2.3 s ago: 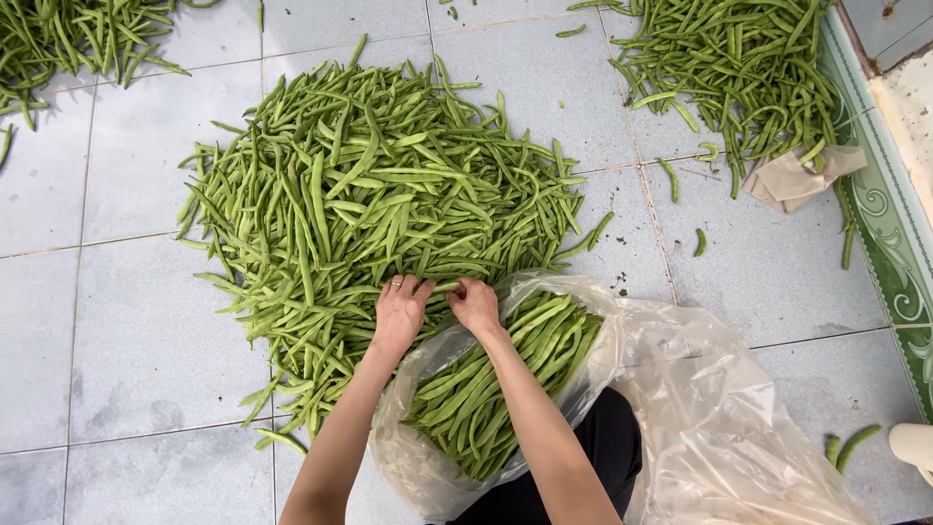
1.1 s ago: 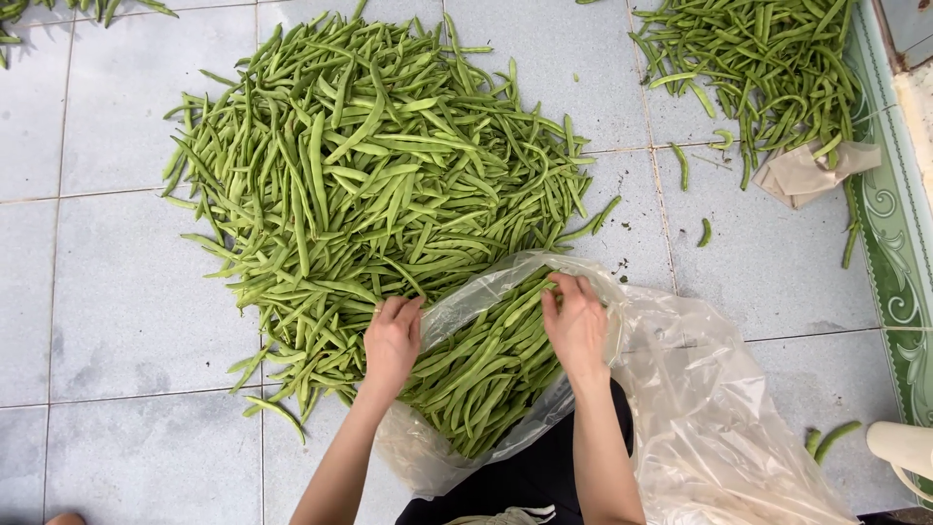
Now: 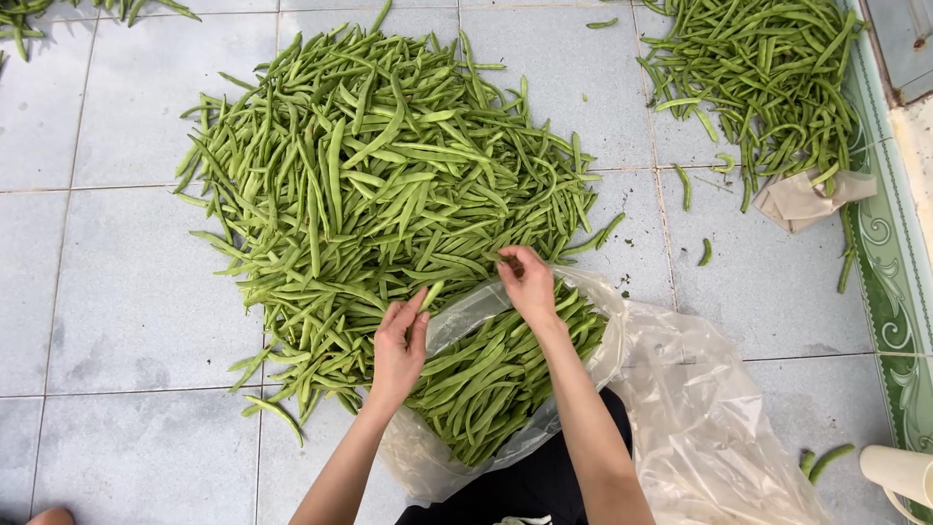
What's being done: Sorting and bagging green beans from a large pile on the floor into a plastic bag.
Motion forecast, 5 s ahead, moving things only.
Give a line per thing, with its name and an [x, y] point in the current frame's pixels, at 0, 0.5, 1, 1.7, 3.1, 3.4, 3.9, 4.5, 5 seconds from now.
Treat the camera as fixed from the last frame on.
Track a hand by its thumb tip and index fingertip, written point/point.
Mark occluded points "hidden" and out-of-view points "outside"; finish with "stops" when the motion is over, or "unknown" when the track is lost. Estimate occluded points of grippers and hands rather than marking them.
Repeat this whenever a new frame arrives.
green bean: hidden hidden [420, 153] [440, 163] hidden hidden hidden hidden hidden
green bean: hidden hidden hidden hidden hidden [445, 268] [503, 276] hidden hidden
left hand: [423, 317]/[427, 292] [477, 390]/[479, 367] [362, 264]/[367, 255] [359, 236]/[363, 224] [331, 341]/[323, 330] [332, 332]/[326, 322] [392, 366]/[396, 352] [387, 355]/[389, 346] [335, 361]/[334, 349]
right hand: [500, 270]/[498, 259] [565, 342]/[553, 332] [466, 212]/[463, 191] [481, 192]/[476, 180] [469, 274]/[465, 268] [467, 280]/[468, 272] [550, 276]/[540, 264] [490, 291]/[480, 283] [465, 280]/[465, 274]

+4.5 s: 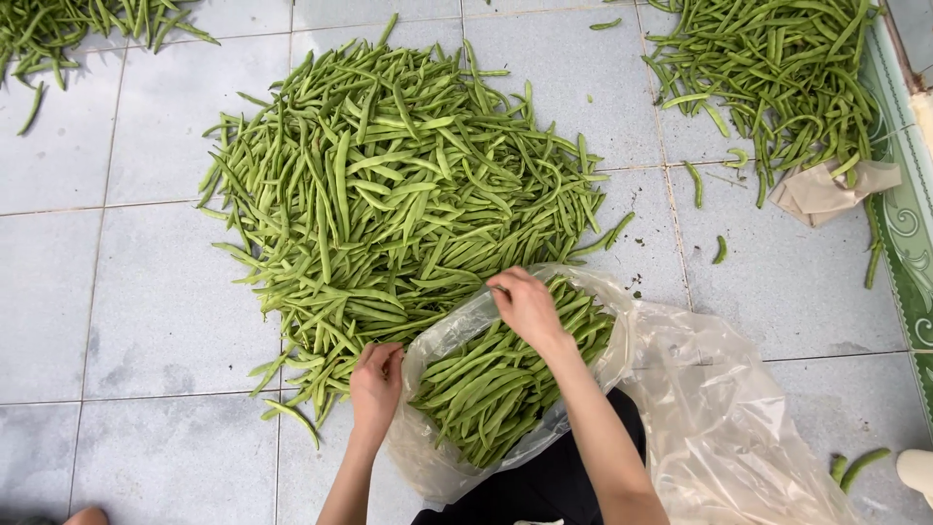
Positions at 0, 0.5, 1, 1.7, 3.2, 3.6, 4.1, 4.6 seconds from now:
left hand: [398, 357]/[400, 348] [349, 363]/[348, 352] [351, 336]/[350, 328] [396, 359]/[395, 355] [480, 396]/[488, 365] [430, 303]/[434, 300] [424, 300]/[425, 301] [423, 296]/[426, 296]
right hand: [500, 292]/[489, 284] [476, 281]/[475, 275] [579, 301]/[572, 292] [551, 322]/[545, 306] [562, 344]/[548, 334] [556, 340]/[534, 319] [467, 296]/[459, 290] [464, 286]/[466, 282]

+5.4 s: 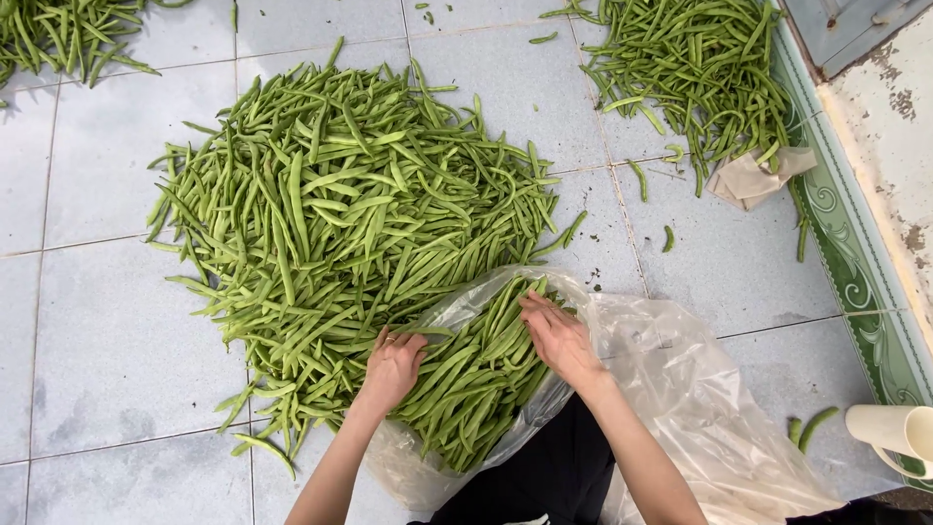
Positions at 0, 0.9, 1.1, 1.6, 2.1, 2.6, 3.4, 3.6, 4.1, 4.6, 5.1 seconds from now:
green bean: hidden [404, 298] [421, 313] hidden hidden hidden hidden hidden hidden hidden hidden
green bean: hidden hidden hidden hidden hidden hidden [437, 345] [454, 362] hidden hidden hidden
green bean: hidden hidden hidden hidden hidden hidden [524, 266] [509, 379] hidden hidden hidden
green bean: hidden hidden hidden hidden hidden hidden hidden hidden hidden [400, 252] [501, 289]
left hand: [421, 353]/[421, 343] [391, 326]/[394, 312] [403, 347]/[412, 324] [413, 347]/[397, 335] [375, 325]/[370, 317] [318, 334]/[315, 333] [410, 380]/[414, 357] [436, 398]/[440, 375] [348, 338]/[347, 332] [317, 347]/[306, 346] [273, 358]/[274, 336]
right hand: [528, 317]/[523, 317] [529, 333]/[526, 331] [533, 337]/[527, 332] [566, 315]/[580, 282] [594, 323]/[596, 302] [421, 283]/[409, 272] [506, 297]/[505, 283] [523, 343]/[518, 336] [498, 294]/[499, 272] [426, 248]/[430, 233] [533, 266]/[536, 265]

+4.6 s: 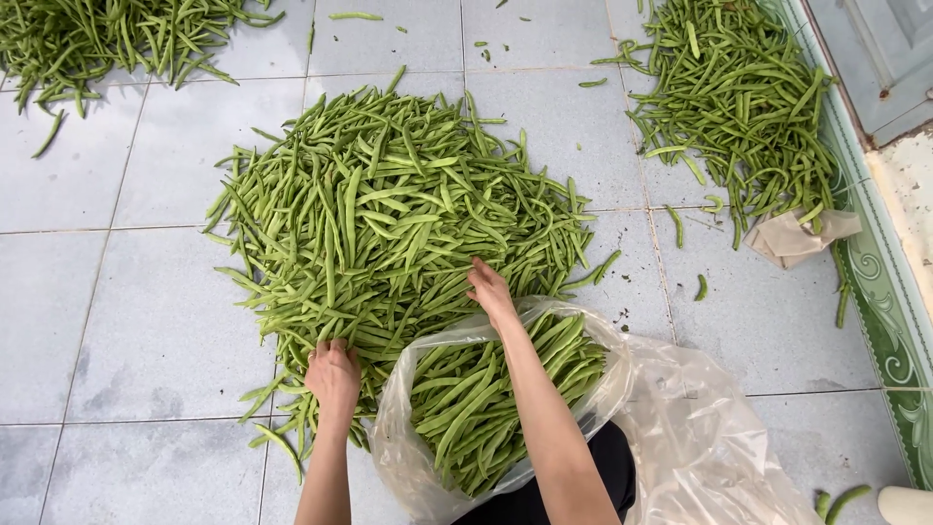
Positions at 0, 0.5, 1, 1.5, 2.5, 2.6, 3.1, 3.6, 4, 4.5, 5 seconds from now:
green bean: [445, 271] [542, 319] hidden hidden hidden hidden hidden hidden hidden hidden hidden
green bean: hidden hidden hidden hidden hidden hidden [400, 319] [553, 372] hidden hidden hidden
left hand: [353, 354]/[344, 352] [319, 361]/[322, 339] [415, 400]/[421, 380] [396, 342]/[397, 336] [402, 347]/[397, 347] [402, 348]/[398, 347] [391, 360]/[388, 344] [457, 409]/[446, 394] [426, 372]/[399, 340] [405, 354]/[403, 346] [468, 336]/[454, 314]
right hand: [470, 271]/[474, 256] [577, 300]/[580, 299] [557, 346]/[557, 337] [558, 344]/[556, 340] [514, 363]/[511, 361] [503, 369]/[499, 366] [466, 374]/[458, 364] [542, 373]/[556, 351] [599, 367]/[645, 346] [635, 356]/[638, 350] [497, 356]/[501, 334]

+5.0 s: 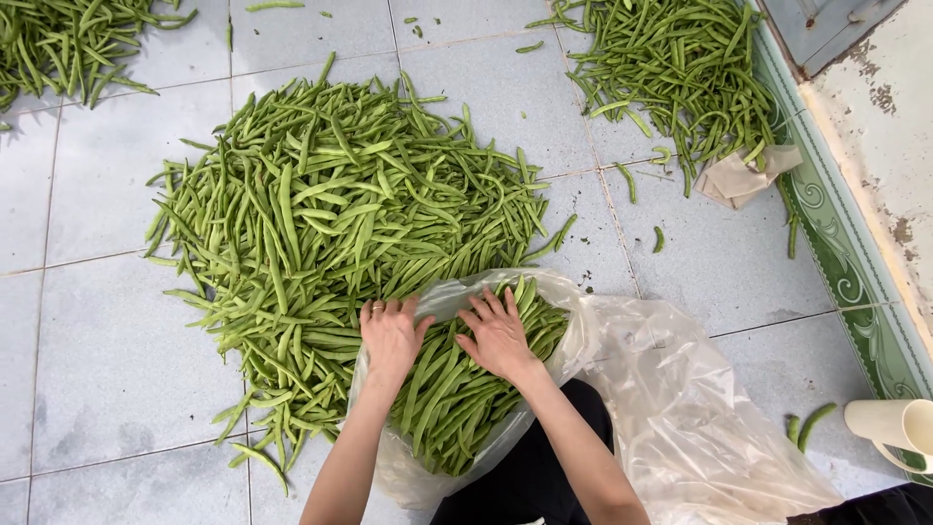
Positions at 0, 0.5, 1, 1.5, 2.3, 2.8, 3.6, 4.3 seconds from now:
left hand: [428, 322]/[411, 302] [406, 332]/[378, 315] [363, 418]/[363, 406] [361, 419]/[376, 423] [498, 503]/[516, 481] [431, 491]/[423, 468] [346, 402]/[364, 395] [461, 466]/[457, 443]
right hand: [456, 338]/[459, 315] [482, 333]/[479, 314] [579, 281]/[574, 293] [560, 286]/[562, 306] [574, 362]/[579, 351] [583, 367]/[579, 364] [538, 285]/[539, 298] [555, 353]/[596, 335]

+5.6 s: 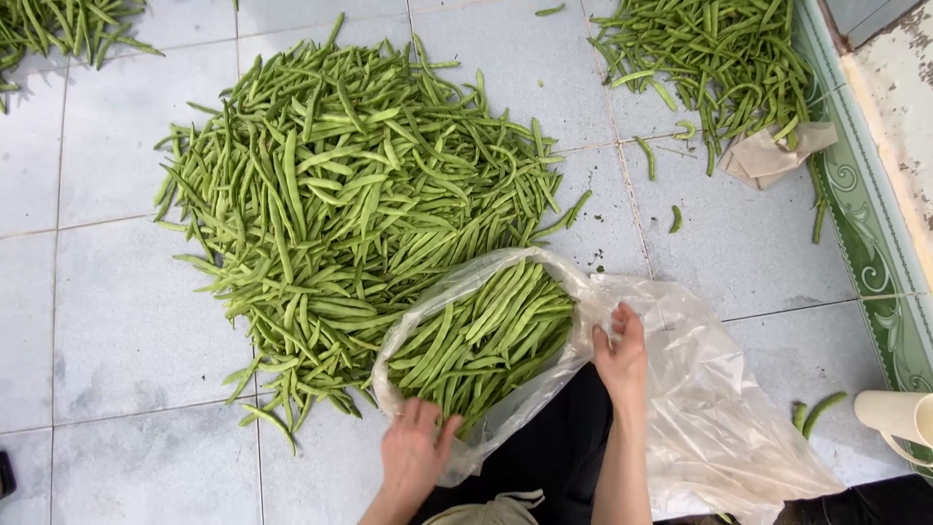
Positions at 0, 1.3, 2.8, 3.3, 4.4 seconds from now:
left hand: [457, 423]/[439, 425] [369, 440]/[398, 426] [382, 305]/[372, 301] [535, 459]/[545, 432] [383, 485]/[356, 440]
right hand: [593, 333]/[613, 310] [580, 365]/[575, 363] [579, 272]/[592, 265] [593, 358]/[587, 354] [604, 284]/[595, 282]

